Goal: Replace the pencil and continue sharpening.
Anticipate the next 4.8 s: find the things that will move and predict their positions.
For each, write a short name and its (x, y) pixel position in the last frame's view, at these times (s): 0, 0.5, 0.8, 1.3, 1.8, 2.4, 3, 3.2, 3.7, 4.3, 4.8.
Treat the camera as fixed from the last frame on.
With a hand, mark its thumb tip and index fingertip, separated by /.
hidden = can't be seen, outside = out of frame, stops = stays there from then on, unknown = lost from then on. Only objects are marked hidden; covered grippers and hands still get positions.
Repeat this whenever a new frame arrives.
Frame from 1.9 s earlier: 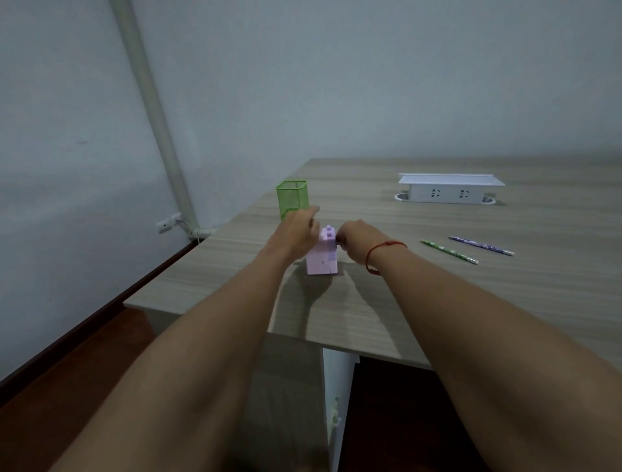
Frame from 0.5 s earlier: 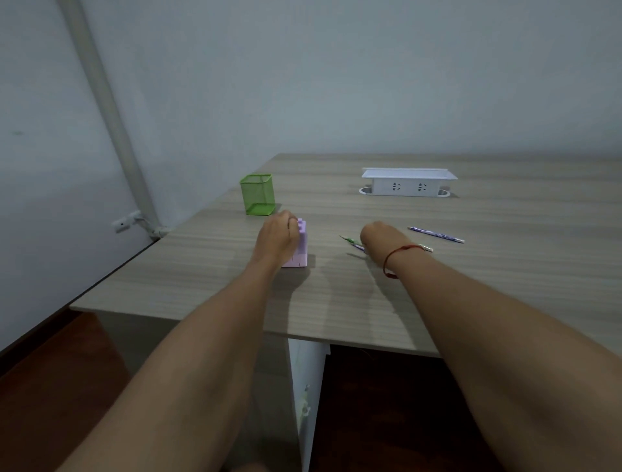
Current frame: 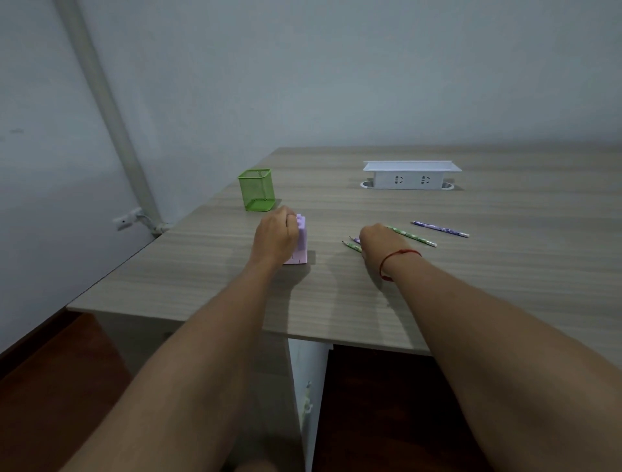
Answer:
pink hand-crank pencil sharpener: (296, 240) (298, 240) (298, 239) (278, 247) (278, 249) (278, 248) (279, 248) (279, 248) (280, 249) (280, 246) (271, 247)
purple patterned pencil: (358, 241) (371, 249) stops
green patterned pencil: (412, 236) (399, 229) (398, 233) (351, 232) (320, 240) (310, 243) (301, 240) (300, 239) (300, 238) (300, 237) (305, 236)
left hand: (289, 214)/(293, 222) (286, 216)/(292, 221) (287, 214)/(292, 222) (270, 219)/(273, 234) (268, 219)/(277, 233) (265, 221)/(276, 228) (268, 219)/(276, 227) (269, 220)/(276, 227) (273, 219)/(277, 229) (265, 220)/(271, 228) (235, 212)/(240, 205)
right hand: (375, 247)/(370, 243) (414, 228)/(411, 224) (421, 235)/(412, 227) (371, 229)/(363, 224) (341, 230)/(330, 229) (322, 236)/(326, 232) (326, 234)/(317, 241) (324, 235)/(314, 236) (298, 232)/(292, 236) (317, 210)/(318, 225) (288, 216)/(288, 205)

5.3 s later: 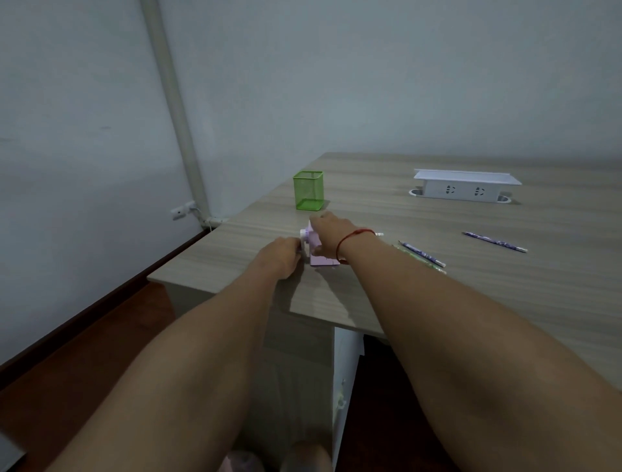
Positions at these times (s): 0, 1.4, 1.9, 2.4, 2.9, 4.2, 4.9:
left hand: (299, 251)/(298, 253) (301, 255)/(295, 258) (294, 214)/(294, 216) (295, 257)/(292, 263) (293, 213)/(299, 211) (292, 224)/(294, 226) (291, 210)/(290, 217)
right hand: (312, 245)/(315, 226) (305, 238)/(311, 226) stops

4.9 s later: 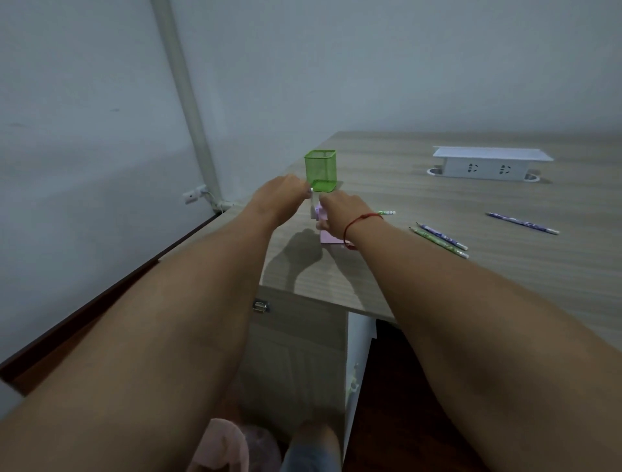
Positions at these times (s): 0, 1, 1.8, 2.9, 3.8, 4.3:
left hand: (304, 190)/(302, 197) (301, 199)/(306, 198) (307, 236)/(304, 238) (305, 234)/(305, 232) (304, 223)/(310, 218) (307, 224)/(302, 225)
right hand: (320, 219)/(324, 211) (320, 215)/(324, 198) (317, 217)/(322, 203) (318, 217)/(324, 201) stops

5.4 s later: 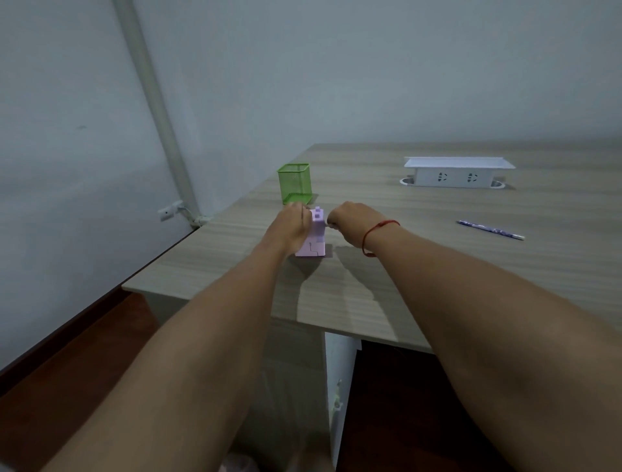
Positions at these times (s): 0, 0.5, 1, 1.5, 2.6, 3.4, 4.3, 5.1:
pink hand-crank pencil sharpener: (312, 233) (327, 233) (339, 234) (340, 234) (340, 233) (331, 236) stops
green patterned pencil: (329, 225) (387, 217) (378, 226) (366, 228) (360, 225) (385, 220) stops
left hand: (303, 207)/(304, 218) (316, 207)/(318, 219) (327, 209)/(332, 217) (328, 207)/(332, 215) (329, 206)/(330, 213) (307, 242)/(305, 246) (307, 243)/(304, 244) (302, 205)/(306, 202)
right hand: (345, 216)/(337, 220) (405, 219)/(400, 218) (396, 223)/(388, 222) (376, 222)/(373, 222) (382, 222)/(371, 228) (313, 231)/(322, 210) (315, 229)/(324, 219) (315, 224)/(323, 211)

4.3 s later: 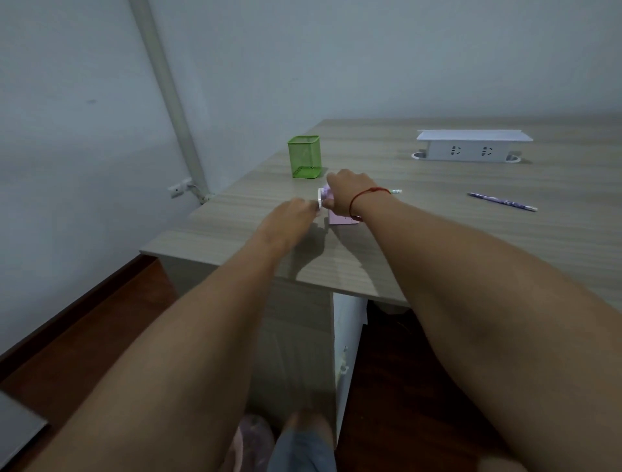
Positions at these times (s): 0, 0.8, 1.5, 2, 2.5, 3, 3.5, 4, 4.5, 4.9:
green patterned pencil: (396, 192) (396, 192) (396, 192) (396, 192) (396, 192) hidden hidden hidden (359, 193) (373, 194)
left hand: (316, 211)/(313, 212) (311, 173)/(315, 170) (317, 211)/(312, 215) (311, 176)/(316, 174) (314, 214)/(310, 215) (310, 181)/(312, 180) (313, 213)/(308, 215) (309, 181)/(312, 173) (334, 174)/(336, 188) (334, 172)/(334, 185)
right hand: (324, 197)/(333, 188) (325, 192)/(332, 181) (322, 193)/(329, 183) (323, 195)/(332, 181) (322, 194)/(329, 182) (321, 196)/(331, 186) (318, 195)/(328, 185) (361, 183)/(360, 185) (370, 186)/(367, 188) (396, 188)/(391, 189)

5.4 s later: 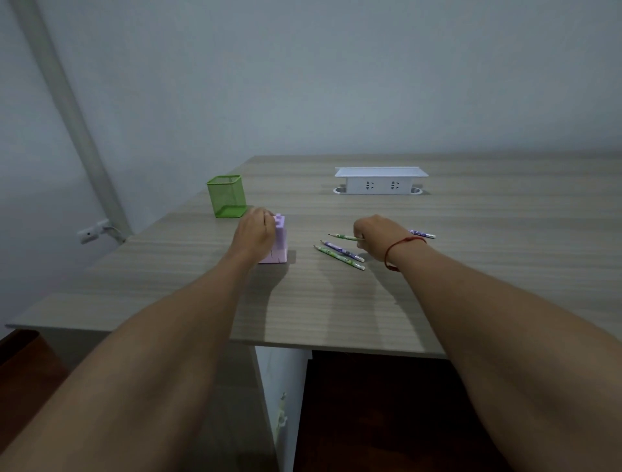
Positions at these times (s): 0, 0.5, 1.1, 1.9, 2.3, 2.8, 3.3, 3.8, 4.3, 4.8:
pink hand-crank pencil sharpener: (275, 239) (287, 239) (292, 237) (256, 257) (255, 258) (257, 257) (258, 254) (249, 257) stops
green patterned pencil: (348, 237) (350, 237) (358, 250) stops
purple patterned pencil: (419, 233) (419, 233) (394, 228) (292, 236) (293, 244) (284, 244) (276, 244) (287, 242) (298, 239) (309, 237)
left hand: (264, 214)/(269, 221) (275, 212)/(281, 222) (277, 214)/(281, 219) (242, 226)/(246, 241) (242, 228)/(248, 242) (246, 228)/(246, 236) (246, 228)/(245, 235) (224, 272)/(222, 279) (226, 271)/(221, 278) (215, 249)/(213, 249)
right hand: (361, 240)/(361, 234) (366, 236)/(359, 231) (409, 230)/(408, 226) (306, 234)/(299, 234) (308, 240)/(299, 241) (296, 240)/(296, 242) (285, 242)/(283, 243) (260, 257)/(241, 218) (228, 249)/(242, 244) (228, 249)/(238, 239)

